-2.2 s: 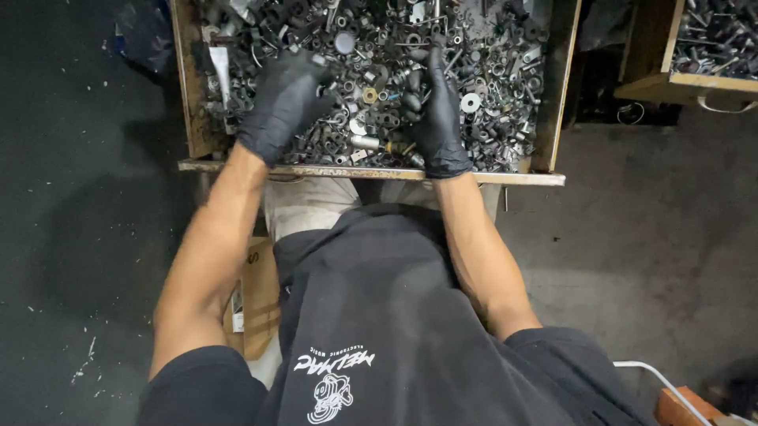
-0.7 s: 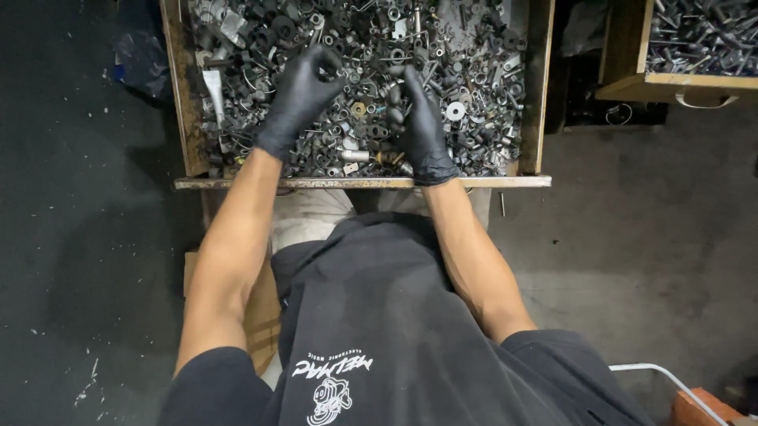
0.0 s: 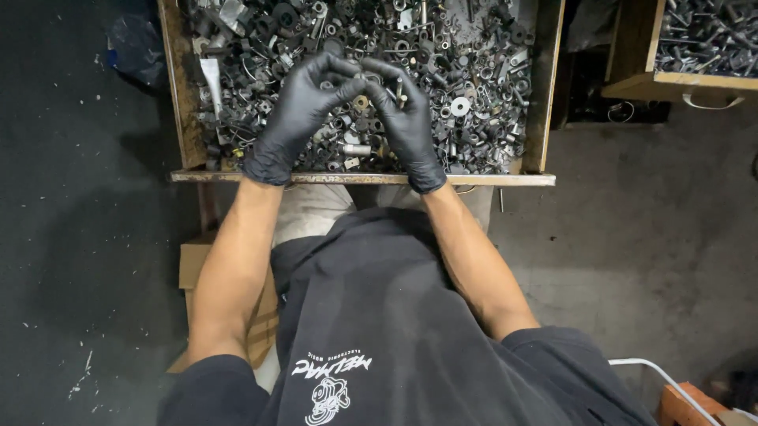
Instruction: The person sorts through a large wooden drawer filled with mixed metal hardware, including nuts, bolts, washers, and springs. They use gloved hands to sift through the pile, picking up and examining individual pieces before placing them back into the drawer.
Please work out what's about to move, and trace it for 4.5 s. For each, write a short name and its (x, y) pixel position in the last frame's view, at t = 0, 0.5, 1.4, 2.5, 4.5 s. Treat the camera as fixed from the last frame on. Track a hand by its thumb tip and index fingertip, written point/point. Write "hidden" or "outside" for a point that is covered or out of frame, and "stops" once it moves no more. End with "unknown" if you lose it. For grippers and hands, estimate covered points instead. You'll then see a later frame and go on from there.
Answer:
handful of metal bolts: (400, 91) (387, 101) (409, 83) (399, 97) hidden
left hand: (362, 85)/(357, 78) (354, 81)/(353, 84) (295, 44)/(343, 42) (347, 90)/(360, 55) (378, 121)/(365, 88)
right hand: (366, 85)/(366, 66) (360, 89)/(360, 77) (386, 74)/(379, 66) (370, 89)/(364, 79) unknown

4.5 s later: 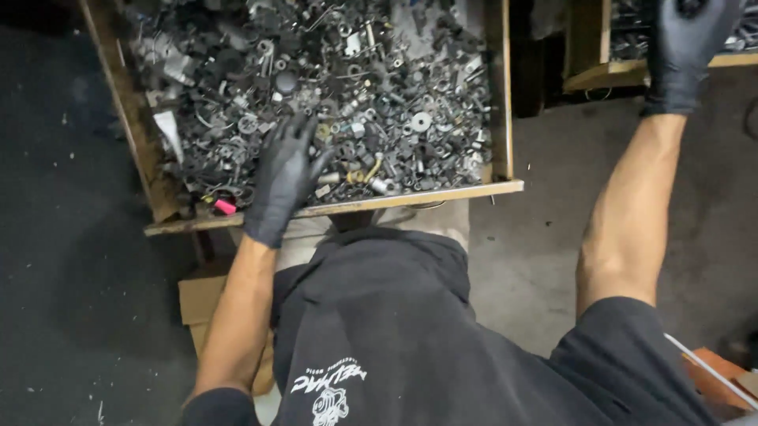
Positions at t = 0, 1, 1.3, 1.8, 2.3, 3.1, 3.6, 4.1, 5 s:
small dark fastener: hidden hidden hidden hidden hidden (273, 89) (585, 162) hidden hidden
left hand: (332, 150)/(316, 119) (247, 118)/(248, 103) (247, 101)/(252, 93) (241, 91)/(235, 92) (309, 144)/(308, 139) (279, 99)/(283, 102) (277, 101)/(284, 96) (297, 128)/(295, 120) (345, 163)/(329, 121)

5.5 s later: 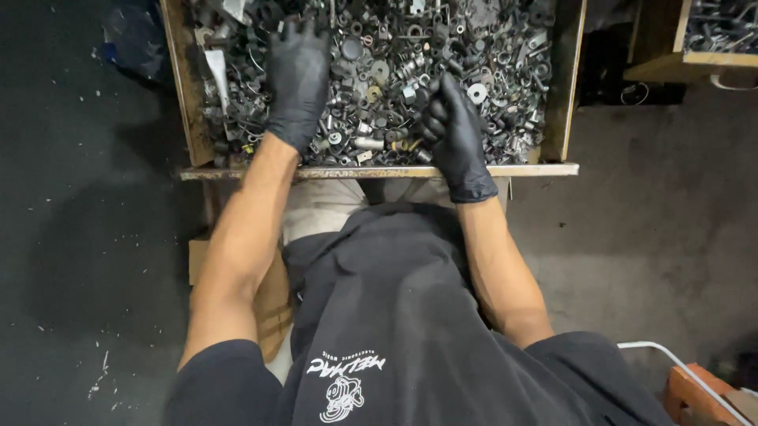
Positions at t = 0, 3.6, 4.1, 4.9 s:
left hand: (310, 58)/(323, 43) (312, 37)/(324, 32) (318, 45)/(333, 50) (327, 45)/(330, 52)
right hand: (447, 77)/(433, 91) (392, 7)/(396, 12) unknown

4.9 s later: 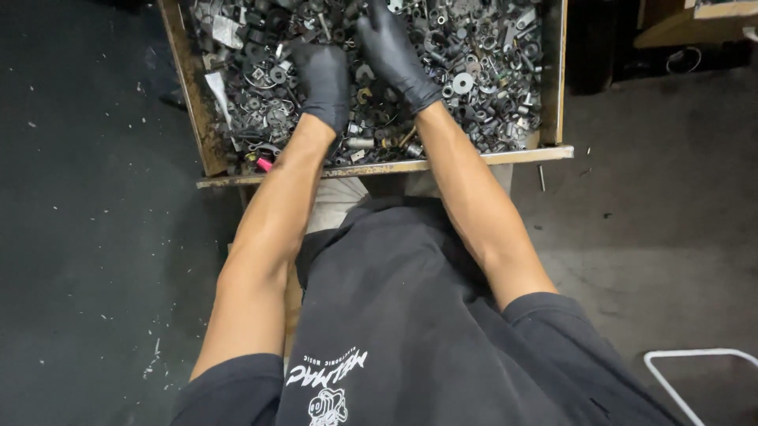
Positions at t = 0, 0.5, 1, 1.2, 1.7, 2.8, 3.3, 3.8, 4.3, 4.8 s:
bunch of long thin bolts: hidden (378, 43) (371, 67) (365, 72) (405, 70) (382, 78) (374, 85) (398, 74) (405, 69) (438, 72)
left hand: (322, 61)/(326, 68) (314, 59)/(320, 65) (312, 53)/(303, 54) (320, 48)/(308, 47) (355, 63)/(331, 24) (346, 62)/(333, 53) (357, 58)/(355, 57) (350, 106)/(302, 63) (352, 113)/(340, 79) (400, 101)/(365, 62)
right hand: (359, 18)/(356, 3) (376, 5)/(366, 8) (379, 21)/(358, 24) (373, 27)/(349, 32) (430, 26)/(413, 59) (392, 39)/(360, 55) (382, 43)/(348, 52) (412, 29)/(402, 66) (416, 31)/(403, 50) (456, 33)/(441, 44)

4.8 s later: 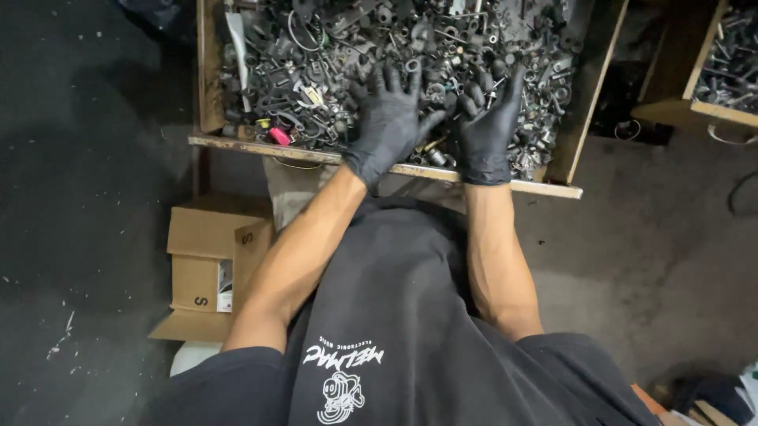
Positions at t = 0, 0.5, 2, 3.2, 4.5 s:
left hand: (447, 112)/(418, 62) (378, 70)/(395, 45) (320, 67)/(333, 61) (427, 104)/(429, 86) (452, 127)/(446, 135)
right hand: (521, 65)/(500, 69) (523, 61)/(500, 67) (465, 65)/(474, 41) (441, 108)/(453, 84) (738, 58)/(727, 58)

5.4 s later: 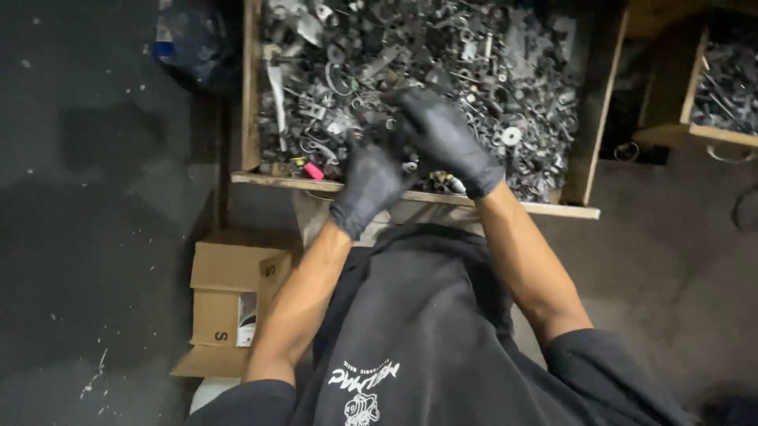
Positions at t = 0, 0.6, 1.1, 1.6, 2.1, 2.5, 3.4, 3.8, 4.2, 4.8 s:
few dark bolts: hidden hidden hidden hidden (450, 86) (430, 129) (521, 130) (482, 119) (544, 125) hidden
left hand: (431, 170)/(399, 148) (363, 132)/(356, 105) (339, 110)/(316, 77) (321, 102)/(306, 69) (348, 97)/(349, 99) (366, 90)/(355, 80) (421, 136)/(412, 138) (476, 100)/(470, 94) (432, 172)/(411, 146) (425, 40)/(414, 36)
right hand: (394, 126)/(390, 110) (378, 118)/(373, 104) (349, 91)/(341, 79) (338, 85)/(342, 83) (456, 80)/(453, 70) (452, 91)/(420, 95) (550, 93)/(522, 92) (511, 84)/(477, 87) (578, 83)/(553, 96) (451, 150)/(446, 141)

